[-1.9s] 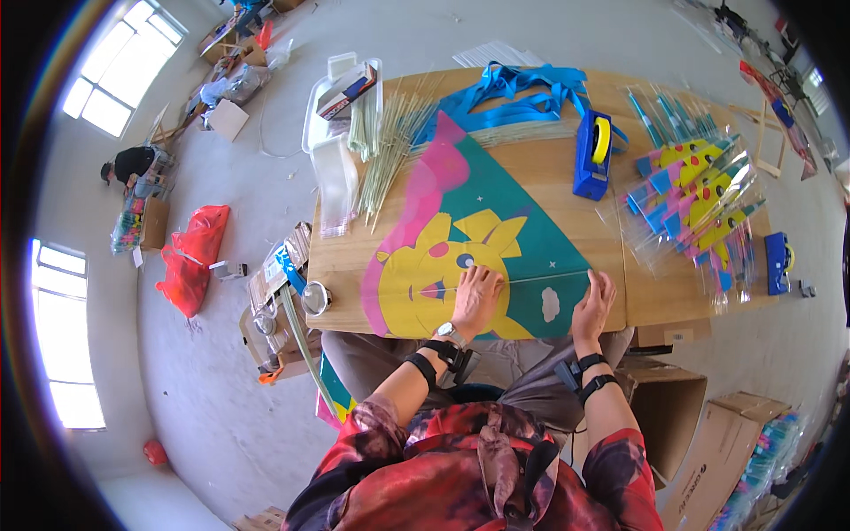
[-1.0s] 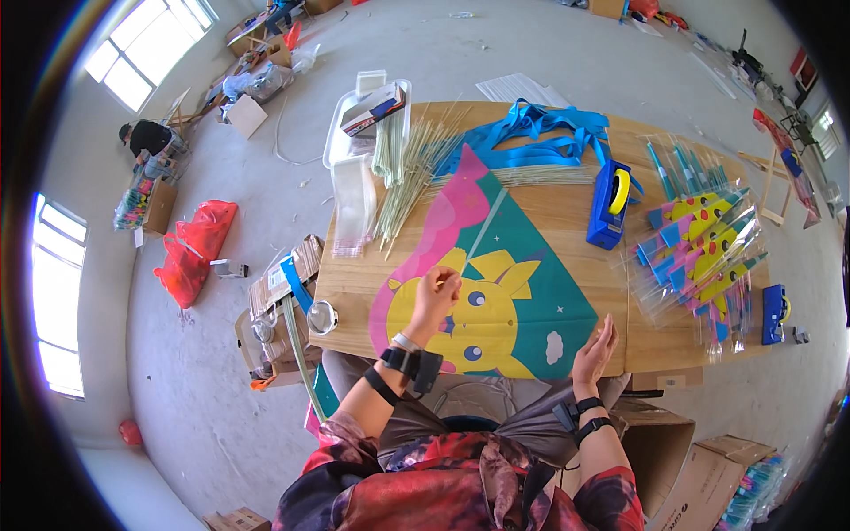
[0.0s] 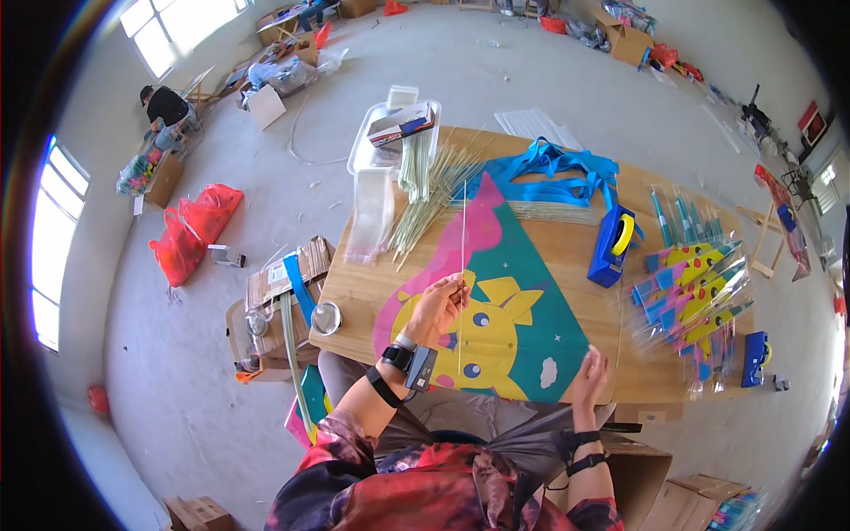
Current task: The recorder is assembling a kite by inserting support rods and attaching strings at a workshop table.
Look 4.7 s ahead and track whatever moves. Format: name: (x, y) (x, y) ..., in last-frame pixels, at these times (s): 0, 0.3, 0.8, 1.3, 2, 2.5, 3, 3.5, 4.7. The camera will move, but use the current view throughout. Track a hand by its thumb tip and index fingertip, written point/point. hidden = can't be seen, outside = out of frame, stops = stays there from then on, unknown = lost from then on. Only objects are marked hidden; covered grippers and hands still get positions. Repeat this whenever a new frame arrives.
thin pale kite rod: (462, 276) (468, 270) (408, 324) (484, 279) (488, 283) (479, 271) (449, 266) (374, 201) hidden
left hand: (456, 275)/(460, 280) (462, 271)/(465, 274) (336, 244)/(340, 241) (451, 282)/(455, 277) (465, 305)/(468, 306) (475, 313)/(471, 314) (445, 265)/(440, 266) (359, 213)/(359, 212) (352, 180)/(358, 167)
right hand: (589, 354)/(590, 344) (471, 360)/(466, 360) (467, 384)/(464, 389) (495, 370)/(487, 373) (485, 365)/(477, 367) (466, 352)/(460, 353) (464, 349)/(459, 342) (493, 374)/(487, 372) (498, 375)/(493, 374)

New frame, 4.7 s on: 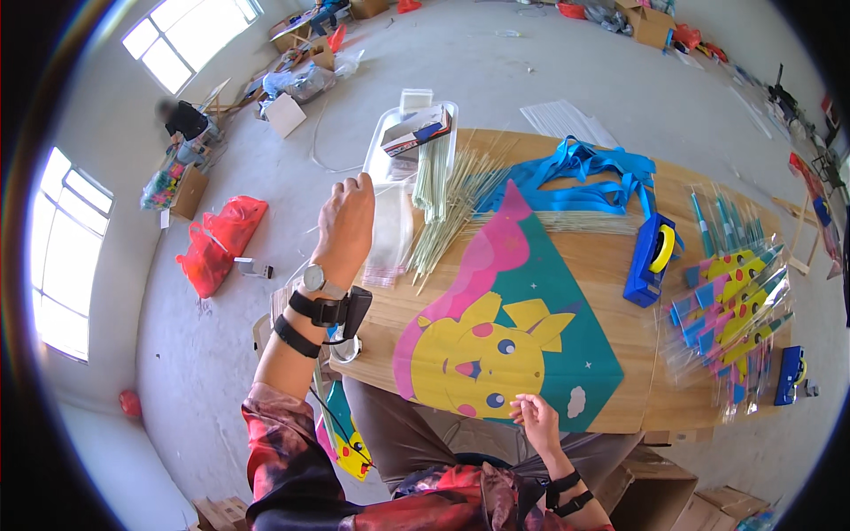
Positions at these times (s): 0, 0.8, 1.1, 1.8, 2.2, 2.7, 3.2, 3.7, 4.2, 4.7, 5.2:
thin pale kite rod: hidden hidden hidden hidden hidden (426, 180) (419, 209) (517, 377) (551, 430) (527, 451) (530, 449)
left hand: (355, 206)/(360, 192) (389, 190)/(390, 176) (403, 179)/(400, 175) (428, 202)/(422, 202) (430, 190)/(424, 188) (441, 203)/(435, 199) (433, 205)/(424, 210) (459, 435)/(454, 430) (461, 371)/(480, 366) (441, 375)/(467, 367) (446, 378)/(470, 368)
right hand: (523, 401)/(518, 399) (525, 400)/(519, 396) (522, 401)/(517, 397) (525, 400)/(520, 395) (526, 399)/(521, 395) (524, 399)/(519, 394) (523, 396)/(519, 392) (526, 380)/(515, 363) (553, 434)/(545, 417) (530, 442)/(522, 427) (536, 446)/(524, 428)

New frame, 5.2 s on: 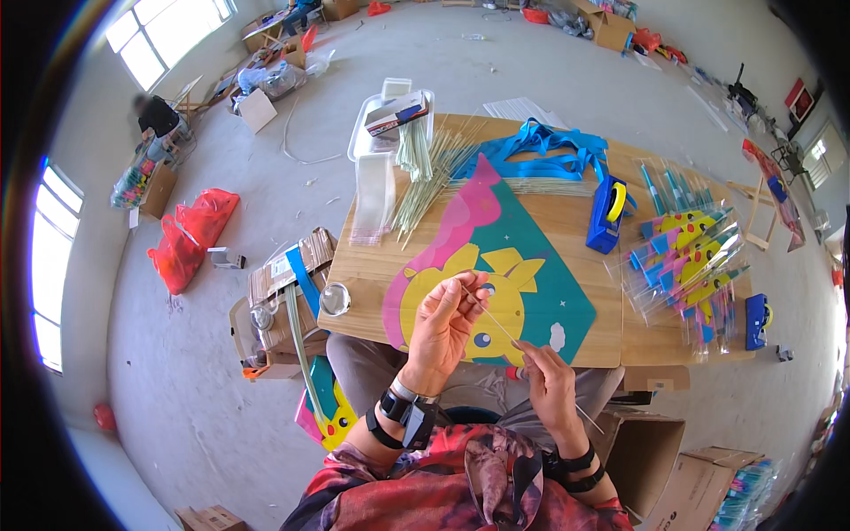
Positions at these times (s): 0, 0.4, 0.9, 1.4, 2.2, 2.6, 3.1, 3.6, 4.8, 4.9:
thin pale kite rod: (530, 354) (555, 364) (534, 346) (529, 299) (524, 312) (524, 314) (522, 314) (523, 307) (512, 312) (511, 313)
left hand: (449, 284)/(469, 275) (468, 295)/(479, 292) (479, 297)/(490, 303) (531, 296)/(536, 298) (543, 317)/(540, 313) (541, 317)/(539, 313) (541, 316)/(538, 313) (526, 310)/(523, 306) (478, 315)/(477, 308) (484, 318)/(485, 311)
right hand: (532, 362)/(520, 341) (547, 364)/(537, 341) (532, 352)/(531, 323) (518, 326)/(554, 286) (598, 333)/(601, 317) (594, 334)/(596, 318) stops

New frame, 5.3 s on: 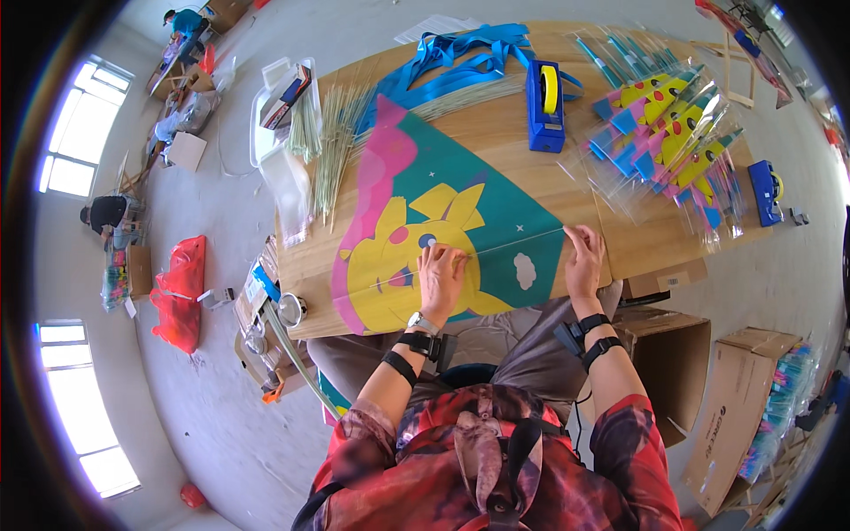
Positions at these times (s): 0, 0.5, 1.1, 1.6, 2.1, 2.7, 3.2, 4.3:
thin pale kite rod: (464, 258) (451, 260) (451, 261) (457, 258) (457, 258) (458, 257) (458, 257) (410, 259)
left hand: (463, 260)/(461, 256) (435, 271)/(431, 261) (401, 304)/(387, 280) unknown
right hand: (576, 250)/(568, 228) (578, 250)/(568, 227) (580, 248)/(568, 226) (579, 247)/(573, 224) (578, 249)/(570, 226) (579, 249)/(570, 225) (580, 248)/(572, 225) (573, 133)/(575, 129)

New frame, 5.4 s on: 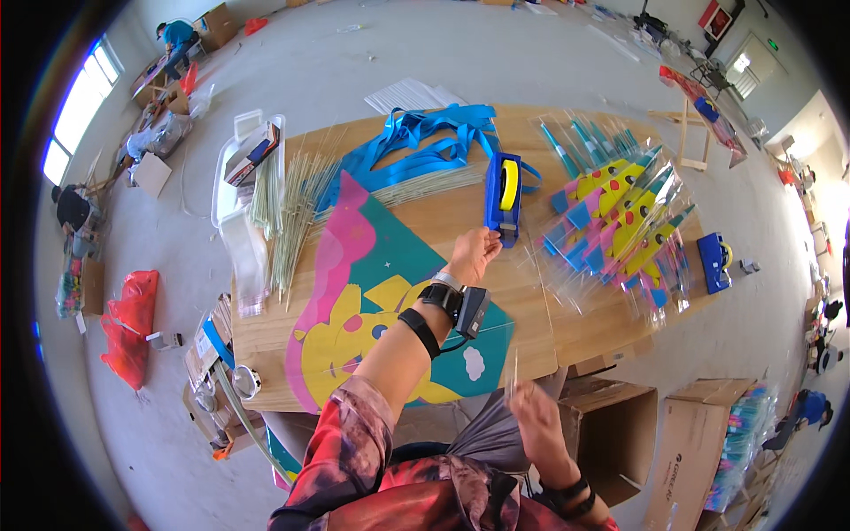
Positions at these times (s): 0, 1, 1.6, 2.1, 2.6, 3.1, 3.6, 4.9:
strip of clear tape: (513, 332) (498, 351) (412, 348) (385, 388) (394, 381) (407, 354) (412, 349) (413, 349)
left hand: (485, 228)/(494, 233) (499, 235)/(495, 238) (285, 288)/(282, 290) (273, 381)/(271, 379) (278, 391)/(274, 388) (295, 375)/(296, 373) (306, 370)/(303, 366) (320, 371)/(309, 360)
right hand: (513, 401)/(512, 405) (493, 452)/(489, 453) (520, 389)/(523, 385) (510, 373)/(512, 369) (521, 353)/(522, 351) (519, 320)/(520, 322) (523, 312)/(525, 312) (530, 314)/(530, 314)

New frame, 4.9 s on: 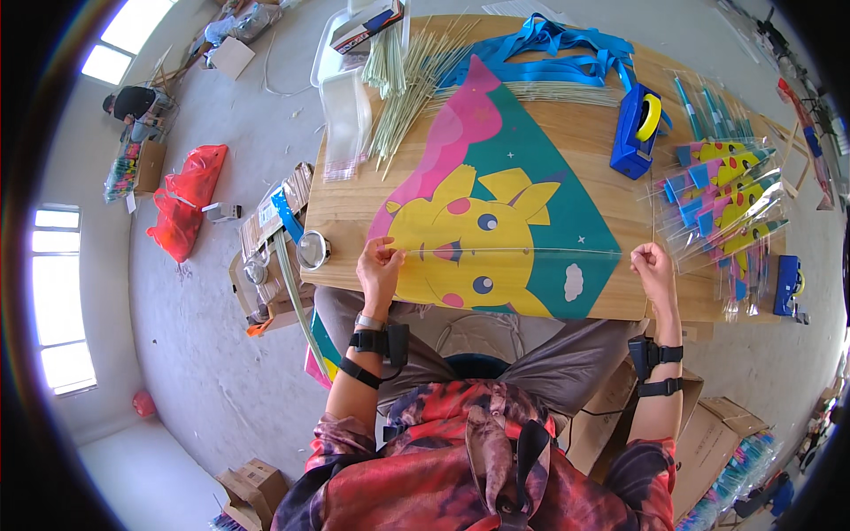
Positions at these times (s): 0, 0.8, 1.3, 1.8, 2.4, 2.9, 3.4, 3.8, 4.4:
left hand: (401, 253)/(391, 239) (403, 250)/(389, 243) (401, 249)/(389, 244) (402, 249)/(390, 244) (404, 250)/(391, 244) (403, 251)/(389, 242) (400, 252)/(393, 244) (400, 254)/(393, 240) (471, 277)/(473, 251)

